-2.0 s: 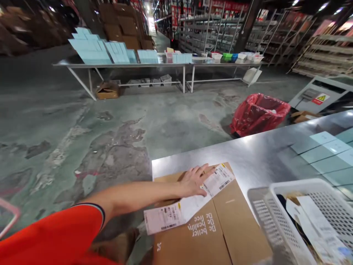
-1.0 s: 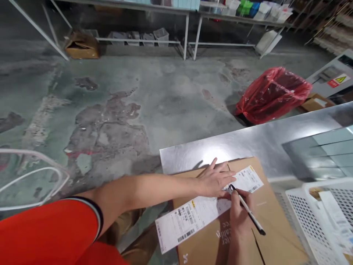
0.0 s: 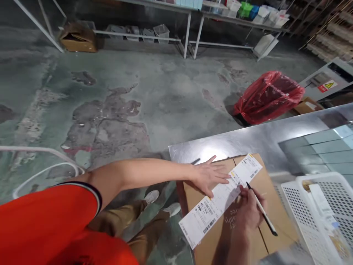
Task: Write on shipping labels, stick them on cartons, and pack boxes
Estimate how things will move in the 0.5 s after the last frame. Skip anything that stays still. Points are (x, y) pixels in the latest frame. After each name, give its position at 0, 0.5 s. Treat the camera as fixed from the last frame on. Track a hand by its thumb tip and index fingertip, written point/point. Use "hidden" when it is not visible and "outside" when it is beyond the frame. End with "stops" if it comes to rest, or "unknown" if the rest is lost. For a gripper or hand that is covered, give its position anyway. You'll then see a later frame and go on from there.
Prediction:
black and white marker pen: (262, 209) (259, 232)
right hand: (249, 190)/(252, 192) (249, 208)/(253, 207)

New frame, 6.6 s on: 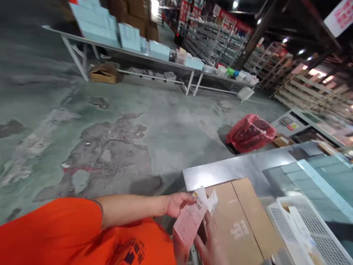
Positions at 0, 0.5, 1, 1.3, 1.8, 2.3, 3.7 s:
strip of shipping labels: (190, 219) (187, 225) (187, 211) (197, 206) (204, 211) (220, 209) (187, 216)
white shipping label: (211, 202) (222, 226) (227, 219) (227, 218) (265, 217) (303, 216) (303, 216)
flat brown carton: (240, 223) (240, 223) (240, 223) (240, 223) (275, 221) (300, 220) (300, 220)
left hand: (196, 201)/(202, 208) (194, 214)/(195, 217) (197, 206)/(194, 208) (199, 206)/(195, 209) (214, 201)/(207, 208) (230, 196)/(220, 198) (199, 210)/(202, 200)
right hand: (201, 228)/(209, 214) (227, 231)/(226, 239) (232, 213)/(237, 214) (202, 222)/(208, 210) unknown

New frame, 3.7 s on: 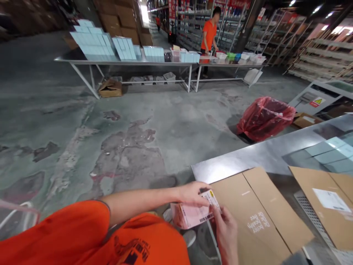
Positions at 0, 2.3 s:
strip of shipping labels: (196, 211) (202, 223)
left hand: (207, 204)/(211, 195) (210, 217)/(210, 210)
right hand: (214, 206)/(211, 208) (239, 212)/(237, 209)

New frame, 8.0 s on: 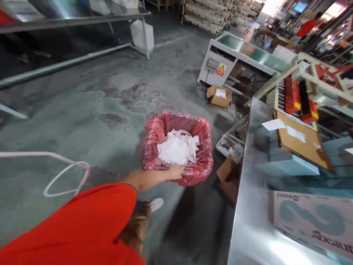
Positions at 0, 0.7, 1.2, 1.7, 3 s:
bin with red liner: (178, 149) (160, 209) (158, 222) stops
left hand: (187, 172)/(186, 170) outside outside unknown

